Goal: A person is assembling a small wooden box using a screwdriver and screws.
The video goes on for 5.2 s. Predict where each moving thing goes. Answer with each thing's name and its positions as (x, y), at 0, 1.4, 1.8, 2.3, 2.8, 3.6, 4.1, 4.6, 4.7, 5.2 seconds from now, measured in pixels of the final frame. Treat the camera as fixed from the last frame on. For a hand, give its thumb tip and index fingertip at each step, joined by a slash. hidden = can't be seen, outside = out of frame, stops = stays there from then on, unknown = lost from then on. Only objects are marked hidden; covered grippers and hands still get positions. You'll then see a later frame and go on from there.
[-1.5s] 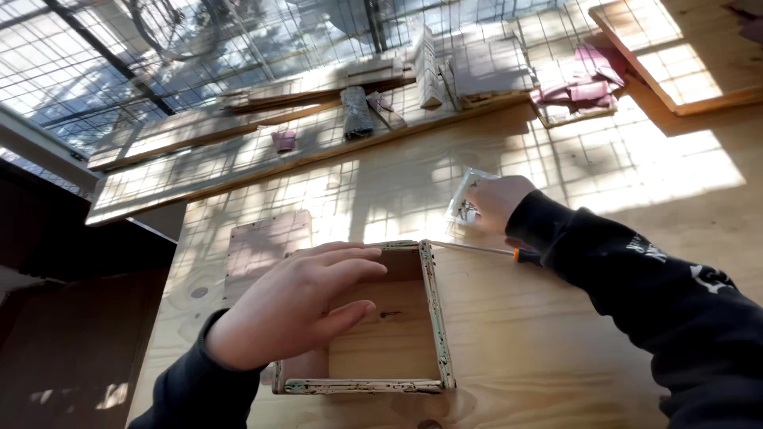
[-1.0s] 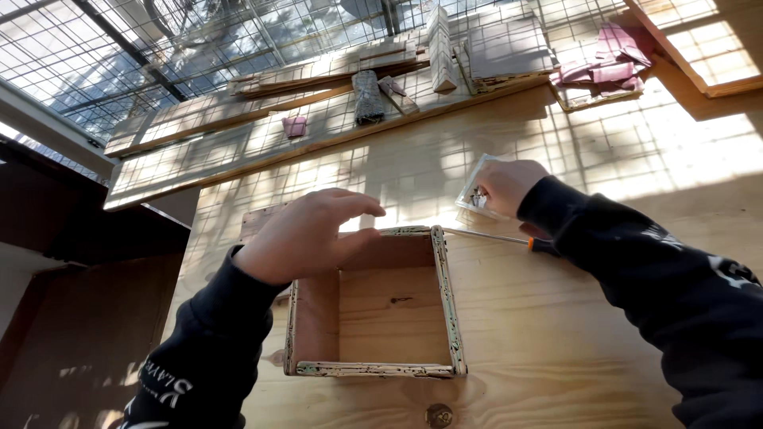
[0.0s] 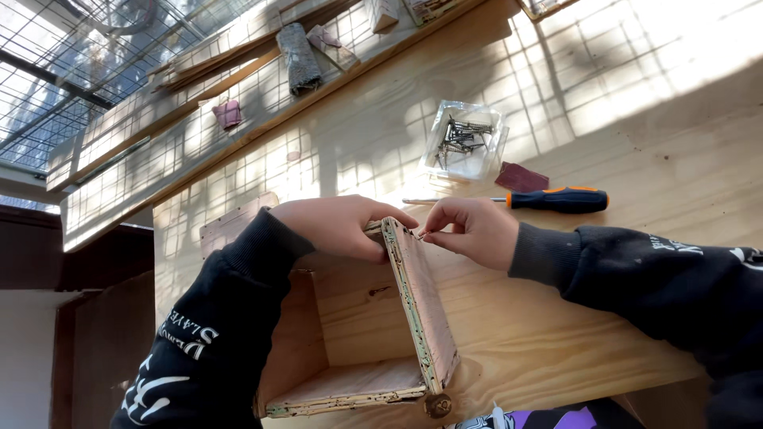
black and orange screwdriver: (525, 200) (533, 188) (560, 182) (548, 186) (554, 194) (570, 178) (559, 186) (557, 181) (555, 179) (552, 188)
open plywood box: (355, 319) (351, 321) (354, 320) (353, 316) (350, 320) (342, 327) (342, 325) stops
small dark screw: (417, 236) (414, 236) (414, 236) (415, 233) (417, 235) (435, 231) (419, 233) (422, 233) (421, 232) (414, 233)
left hand: (386, 257)/(416, 229) (383, 250)/(407, 235) (383, 249)/(409, 232) (386, 246)/(410, 229) (384, 247)/(409, 229) (378, 249)/(394, 242) (380, 249)/(393, 243) (381, 248)/(389, 243) (380, 248)/(400, 242) (381, 248)/(406, 239)
right hand: (433, 239)/(430, 233) (588, 199)/(576, 164) (629, 178)/(608, 149) (616, 182)/(594, 157) (639, 153)/(615, 150) (656, 152)/(639, 137) (639, 141)/(640, 149) (647, 164)/(635, 132) (634, 154)/(630, 134) (634, 130)/(640, 174)

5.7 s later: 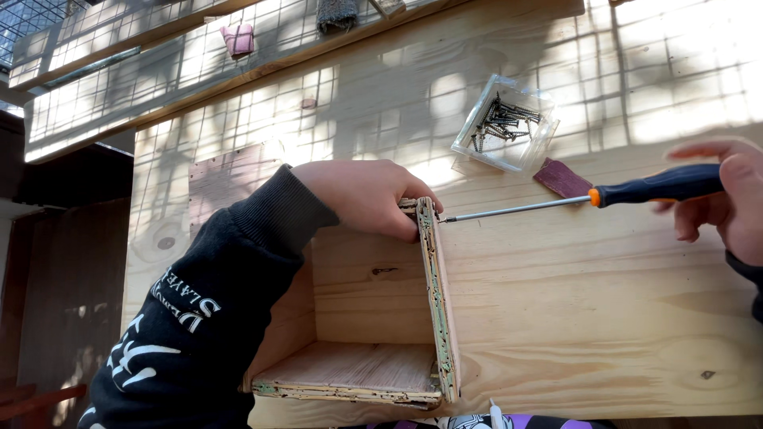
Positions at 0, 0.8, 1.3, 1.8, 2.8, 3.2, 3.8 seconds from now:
right hand: (743, 148)/(692, 169) (719, 155)/(698, 183) (692, 165)/(686, 160) (702, 182)/(683, 146) (697, 157)/(675, 199) (696, 154)/(682, 179) (674, 196)/(671, 158)

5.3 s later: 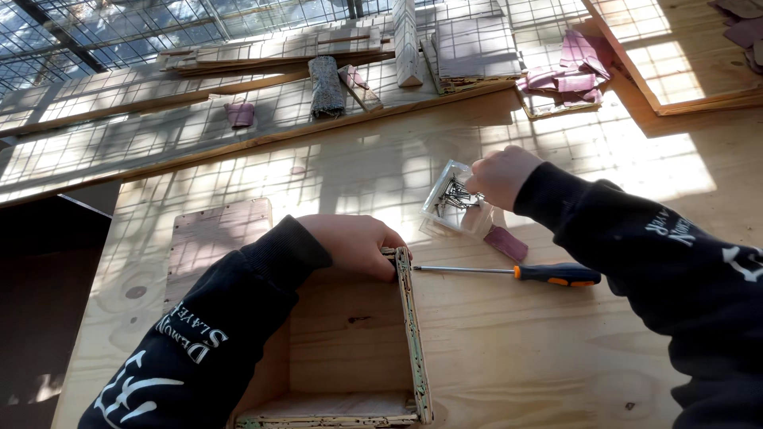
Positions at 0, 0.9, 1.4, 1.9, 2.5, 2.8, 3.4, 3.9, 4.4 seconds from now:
black and orange screwdriver: (517, 273) (517, 273) (517, 273) (517, 273) (517, 273) (517, 273) (517, 273) (535, 259) (531, 266)
open plywood box: (337, 346) (346, 335) stops
right hand: (484, 196)/(474, 191) (444, 268)/(440, 259) (422, 279)/(427, 277) (420, 281)/(420, 273) (423, 281)/(423, 270) (415, 282)/(430, 276) (454, 275)/(464, 246) (556, 276)/(549, 249) (554, 277)/(545, 255)

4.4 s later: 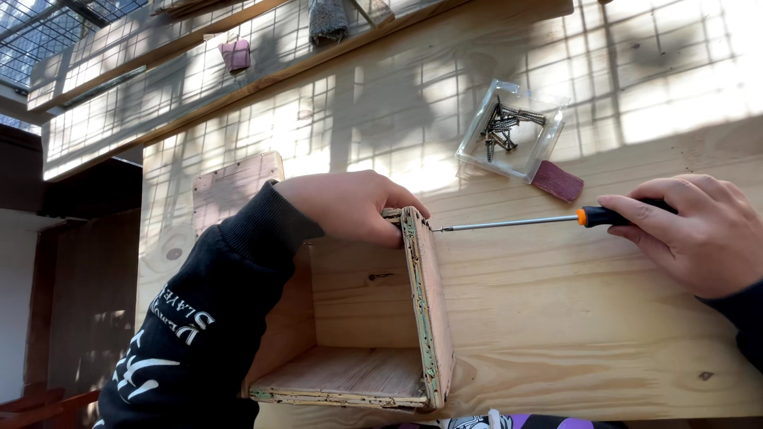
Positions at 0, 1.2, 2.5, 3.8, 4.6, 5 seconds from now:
black and orange screwdriver: (583, 217) (582, 234) (582, 217) (574, 202) stops
right hand: (617, 224)/(606, 197) (629, 241)/(601, 213) (709, 173)/(690, 165) (695, 180)/(679, 163) (686, 185)/(674, 167) (685, 192)/(678, 165)

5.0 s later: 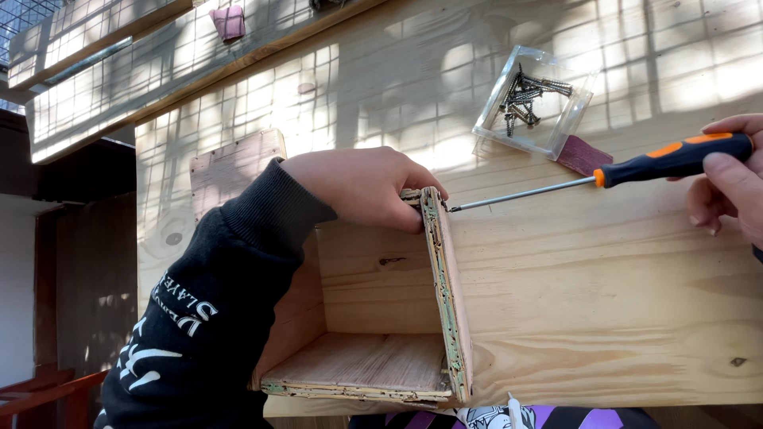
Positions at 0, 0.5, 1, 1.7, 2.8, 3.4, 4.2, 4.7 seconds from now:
black and orange screwdriver: (600, 178) (601, 179) (602, 188) (604, 185) (567, 173) stops
open plywood box: (367, 297) (368, 296) (362, 300) (357, 306) (303, 357) (341, 315) (337, 316) (365, 294)
left hand: (424, 224)/(445, 207) (425, 223)/(446, 210) (427, 219)/(445, 205) (417, 222)/(423, 215) outside (431, 389)/(464, 363) (434, 398)/(459, 368) (466, 408)/(467, 357)
right hand: (721, 166)/(713, 138) (707, 150)/(714, 141) (720, 144)/(717, 190) (709, 160)/(696, 158) (505, 352)/(505, 300) (517, 206)/(519, 185) (538, 116)/(546, 119) (515, 368)/(516, 363)

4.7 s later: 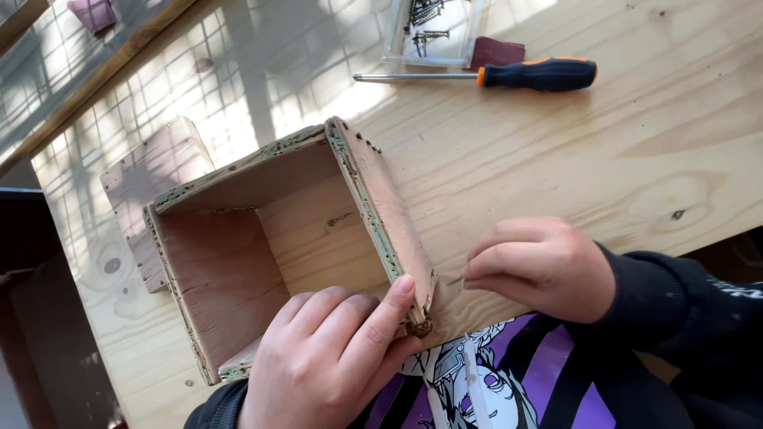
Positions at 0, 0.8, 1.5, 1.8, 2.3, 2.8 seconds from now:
black and orange screwdriver: (483, 76) (483, 76) (571, 68) (632, 203) (619, 212) (621, 205)
small dark screw: (454, 281) (435, 284) stops
left hand: (421, 330)/(409, 280) (420, 325)/(405, 276) (412, 335)/(403, 289) (411, 330)/(400, 286) (412, 329)/(401, 286) (390, 310)/(398, 282)
right hand: (468, 280)/(468, 276) (447, 278)/(445, 258) (712, 39)/(634, 35) (725, 147)/(697, 152) (704, 156)/(675, 164) (717, 150)/(678, 127)

